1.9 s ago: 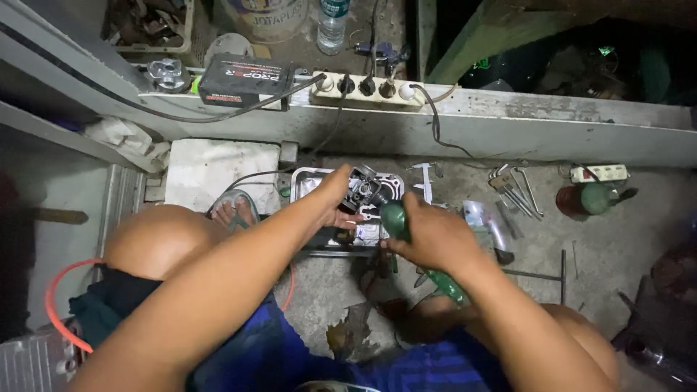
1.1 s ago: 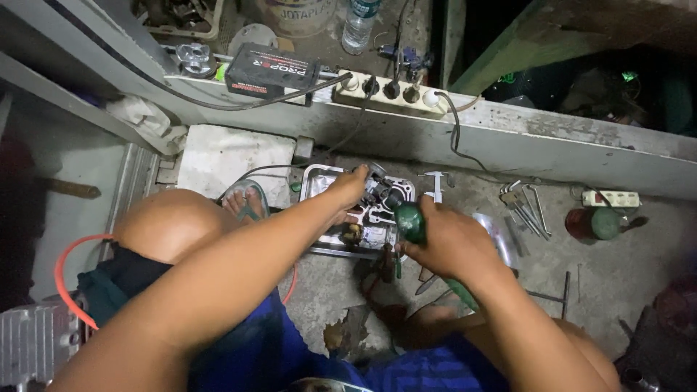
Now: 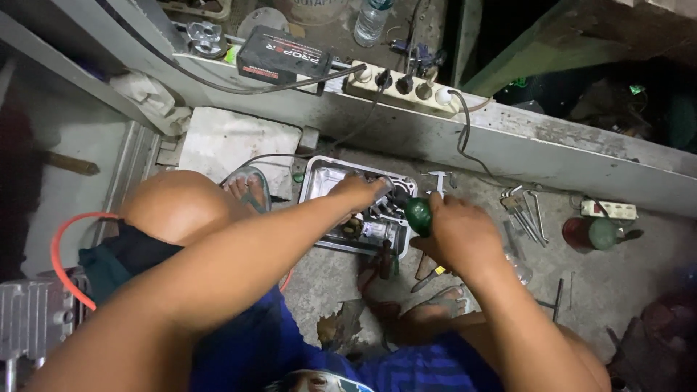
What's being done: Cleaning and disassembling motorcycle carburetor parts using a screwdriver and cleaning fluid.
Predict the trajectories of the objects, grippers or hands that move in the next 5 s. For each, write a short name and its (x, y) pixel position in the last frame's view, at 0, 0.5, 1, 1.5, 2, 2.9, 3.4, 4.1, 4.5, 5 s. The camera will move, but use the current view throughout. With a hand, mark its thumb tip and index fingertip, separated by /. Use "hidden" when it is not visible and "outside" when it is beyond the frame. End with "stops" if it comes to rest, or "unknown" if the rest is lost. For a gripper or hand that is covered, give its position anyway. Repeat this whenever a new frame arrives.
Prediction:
metal carburetor body: (382, 194) (378, 194) (378, 199) (379, 196) (381, 197) (386, 188) (387, 191) (383, 174) (389, 169) (388, 185)
plastic bottle of green fluid with black cap: (429, 221) (420, 219) (421, 217) (427, 219) (428, 222) (435, 227) (434, 229) (457, 230) (440, 290) (428, 281)
left hand: (386, 180)/(361, 189) (383, 179)/(356, 187) (383, 182)/(357, 194) (383, 179)/(361, 194) (383, 180)/(362, 194) (379, 170)/(367, 188) (380, 168)/(370, 187) (383, 159)/(354, 165) (389, 158)/(364, 162) (386, 178)/(374, 187)
right hand: (416, 248)/(436, 211) (409, 245)/(427, 210) (412, 247)/(430, 208) (418, 251)/(436, 211) (419, 252)/(436, 217) (425, 260)/(440, 220) (428, 263)/(442, 221) (436, 242)/(464, 205) (402, 274)/(426, 217) (387, 253)/(410, 232)

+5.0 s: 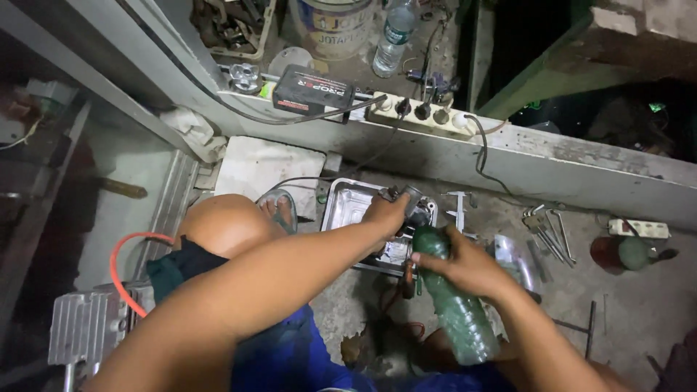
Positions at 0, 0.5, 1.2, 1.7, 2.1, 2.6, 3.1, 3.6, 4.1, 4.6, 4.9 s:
metal carburetor body: (409, 205) (404, 202) (402, 195) (397, 177) (400, 180) (411, 176) (409, 176) (412, 177) (412, 171) (402, 151) (401, 149)
plastic bottle of green fluid with black cap: (452, 296) (467, 285) (487, 239) (542, 261) (515, 281) (482, 317) stops
paintbrush with red handle: (522, 274) (522, 274) (522, 274) (522, 274) (522, 274) (522, 274) (522, 274) (522, 274) (522, 274) (525, 280) (535, 284)
left hand: (407, 197)/(396, 207) (416, 197)/(394, 206) (419, 205)/(387, 189) (414, 184)/(379, 169) (406, 182)/(375, 172) (418, 177)/(390, 173) (415, 176)/(386, 171) (418, 176)/(392, 173) (432, 163)/(405, 165) (409, 143)/(387, 148) (406, 139)/(383, 144)
right hand: (411, 268)/(433, 249) (409, 254)/(436, 243) (453, 258)/(482, 218) (524, 253)/(563, 241) (513, 272)/(545, 274) (484, 310)/(512, 326) (464, 306)/(486, 336) (426, 316)/(425, 323) (540, 338)/(543, 333) (516, 300)/(536, 300) (532, 309)/(537, 313)

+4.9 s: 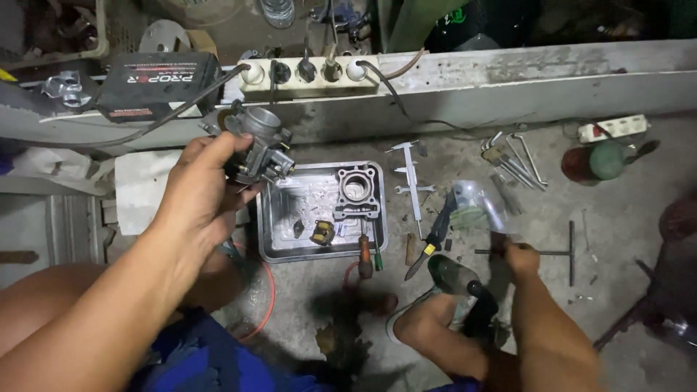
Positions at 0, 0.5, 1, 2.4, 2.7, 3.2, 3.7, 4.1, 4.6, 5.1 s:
metal carburetor body: (254, 145) (235, 170) (261, 185) (287, 178) (310, 183) (324, 188) (313, 206) stops
paintbrush with red handle: (498, 225) (643, 217) (452, 257) (390, 244) (403, 211) (421, 204) (442, 210) (406, 243) stops
left hand: (250, 134)/(231, 144) (230, 163)/(204, 164) (253, 181)/(233, 180) (285, 168)/(277, 169) (297, 166)/(296, 172) (315, 211)/(303, 167) (323, 244)/(308, 185) (330, 241)/(311, 183) stops
right hand: (505, 245)/(512, 246) (617, 210)/(636, 201) (428, 264)/(441, 245) (390, 262)/(386, 221) (406, 241)/(411, 192) (463, 229)/(454, 197) (465, 206)/(472, 191) (408, 243)/(418, 250) (407, 227)/(410, 244) (405, 232)/(407, 243)

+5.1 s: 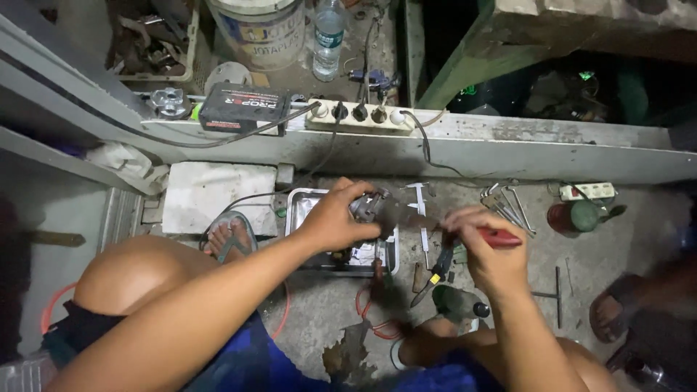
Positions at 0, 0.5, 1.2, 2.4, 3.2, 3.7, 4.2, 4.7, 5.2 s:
metal carburetor body: (370, 208) (371, 215) (355, 212) (352, 199) (358, 204) (356, 205) (359, 217) (362, 217) (357, 201)
paintbrush with red handle: (455, 229) (452, 219) (443, 234) (408, 253) (425, 236) (442, 244) (438, 252) (438, 255) (417, 247)
left hand: (380, 236)/(370, 195) (384, 237)/(372, 198) (356, 186)/(356, 206) (331, 181)/(351, 207) (342, 183)/(356, 206) (353, 177)/(367, 210) (354, 192)/(376, 231) (353, 190)/(377, 224) (333, 188)/(354, 207)
right hand: (454, 224)/(452, 235) (447, 215)/(447, 226) (437, 232)/(438, 239) (399, 268)/(402, 274) (416, 249)/(418, 252) (449, 254)/(445, 260) (443, 271)/(439, 272) (451, 267)/(441, 269) (417, 264)/(413, 267)

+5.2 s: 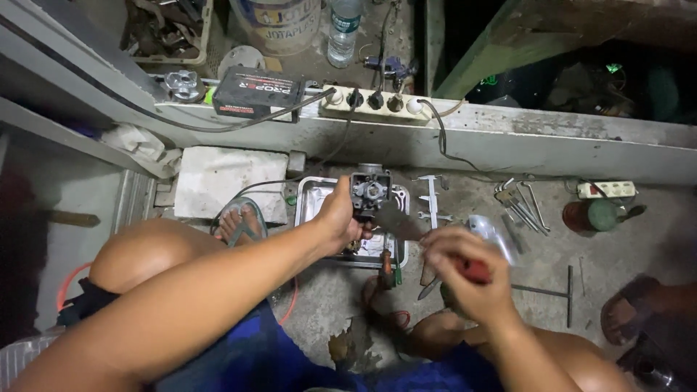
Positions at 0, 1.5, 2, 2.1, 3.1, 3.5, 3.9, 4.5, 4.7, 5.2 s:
paintbrush with red handle: (432, 242) (424, 251) (408, 263) (412, 259) (458, 225) (427, 235) (428, 240) (426, 243) (425, 241) (464, 238)
left hand: (347, 178)/(367, 198) (376, 193)/(365, 179) (376, 192)/(342, 173) (375, 190)/(350, 174) (359, 184)/(348, 184) (369, 176)/(353, 192) (372, 176)/(355, 194) (369, 178)/(349, 192) (358, 177)/(338, 190) (357, 170)/(389, 190)
right hand: (431, 259)/(427, 261) (416, 272)/(416, 263) (401, 282)/(396, 274) (406, 278)/(401, 270) (451, 227)/(453, 221) (417, 250)/(419, 241) (412, 250)/(409, 242) (413, 249)/(410, 243) (411, 255)/(407, 248) (455, 254)/(466, 240)

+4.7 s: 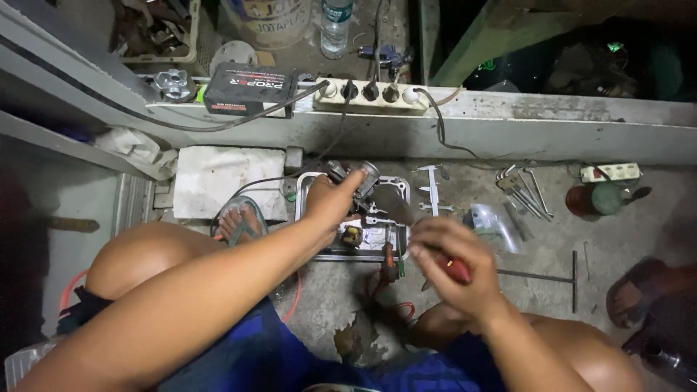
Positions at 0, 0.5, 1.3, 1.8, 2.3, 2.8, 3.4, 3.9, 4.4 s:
metal carburetor body: (357, 186) (367, 188) (363, 181) (362, 183) (365, 178) (363, 169) (360, 171) (357, 172) (360, 178)
paintbrush with red handle: (423, 234) (463, 229) (429, 245) (405, 256) (422, 241) (404, 246) (395, 244) (416, 240) (438, 247)
left hand: (354, 172)/(335, 185) (352, 164)/(386, 184) (348, 162)/(367, 182) (348, 163)/(358, 181) (349, 163)/(361, 182) (342, 158)/(358, 162) (340, 157)/(354, 157) (343, 151)/(359, 174) (354, 147)/(368, 186)
right hand: (410, 249)/(405, 242) (453, 247)/(464, 232) (422, 265)/(418, 251) (398, 279)/(394, 265) (418, 257)/(412, 245) (399, 268)/(392, 251) (388, 268)/(386, 258) (407, 258)/(404, 243) (429, 262)/(436, 253)

